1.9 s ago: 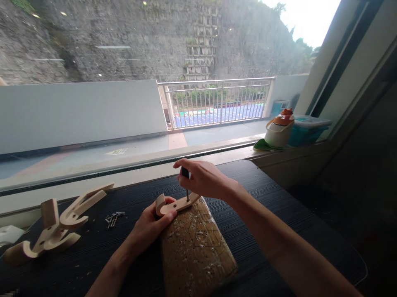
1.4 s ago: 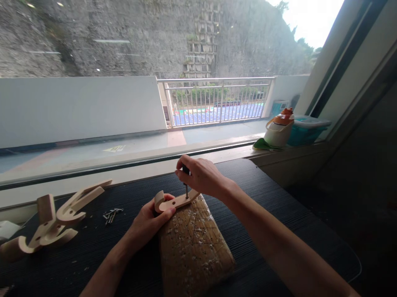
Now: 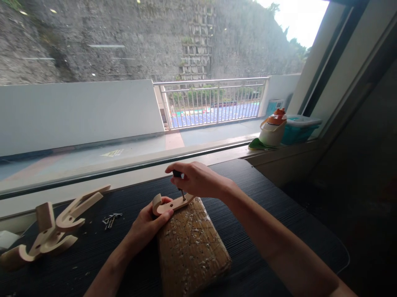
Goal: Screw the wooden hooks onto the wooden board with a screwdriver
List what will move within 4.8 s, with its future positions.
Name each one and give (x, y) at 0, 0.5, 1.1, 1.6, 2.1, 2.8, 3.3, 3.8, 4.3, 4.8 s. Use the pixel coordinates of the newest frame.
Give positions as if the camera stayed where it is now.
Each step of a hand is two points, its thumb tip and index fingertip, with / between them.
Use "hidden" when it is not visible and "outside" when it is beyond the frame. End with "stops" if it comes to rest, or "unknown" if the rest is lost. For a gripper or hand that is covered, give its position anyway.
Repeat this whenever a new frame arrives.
right hand: (173, 179)/(167, 174) (173, 179)/(167, 174) (174, 176)/(168, 174) (175, 175)/(169, 173) (176, 175)/(168, 171) (176, 175)/(166, 172) (177, 175)/(166, 172) (178, 172)/(170, 168) (179, 170)/(174, 166) (178, 171)/(177, 169)

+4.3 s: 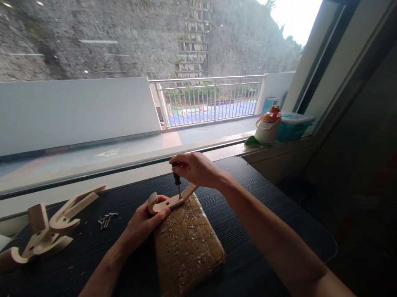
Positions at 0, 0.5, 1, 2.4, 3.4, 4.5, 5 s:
right hand: (173, 168)/(169, 165) (173, 170)/(172, 167) (170, 172)/(172, 175) (171, 170)/(174, 172) (170, 173)/(166, 175) (171, 169)/(171, 172) (172, 169)/(173, 172)

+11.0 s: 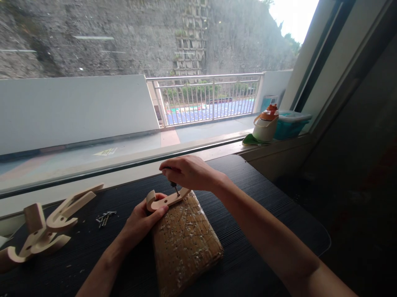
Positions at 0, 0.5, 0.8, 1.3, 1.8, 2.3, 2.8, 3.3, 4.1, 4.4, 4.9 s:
right hand: (166, 171)/(163, 175) (168, 169)/(163, 172) (169, 168)/(170, 170) (166, 172)/(163, 176) (169, 170)/(167, 175) (170, 166)/(175, 172) (170, 166)/(174, 171) (169, 171)/(163, 173) (173, 165)/(177, 174) (169, 170)/(176, 175) (168, 168)/(177, 171)

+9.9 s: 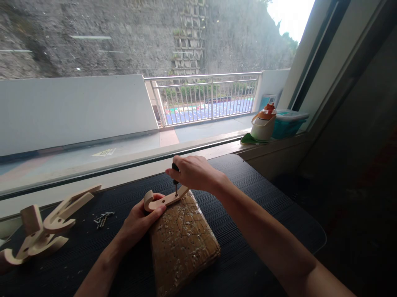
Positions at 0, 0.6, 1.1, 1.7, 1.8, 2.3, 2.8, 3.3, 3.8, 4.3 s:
black-handled screwdriver: (176, 178) (176, 178) (174, 182) (175, 184) (175, 188) (177, 187) (182, 201) (183, 200) (186, 197) (183, 200)
curved wooden hook: (165, 200) (165, 201) (164, 201) (165, 206) (166, 211) (166, 213) (174, 218) stops
worn wooden board: (183, 241) (183, 241) (183, 241) (184, 247) (185, 252) (188, 255) (195, 266) stops
left hand: (167, 206)/(164, 199) (166, 206)/(164, 200) (166, 206)/(164, 200) (166, 213)/(166, 203) (166, 218)/(168, 206) (166, 224)/(174, 207) (177, 225)/(180, 213) (176, 224)/(176, 215) stops
right hand: (166, 171)/(176, 172) (168, 172)/(177, 171) (168, 177)/(165, 175) (168, 179)/(172, 180) (168, 183)/(171, 183) (167, 183)/(177, 182) (184, 205)/(184, 204) (186, 200)/(185, 201) (185, 198)/(186, 194) (181, 198)/(185, 198)

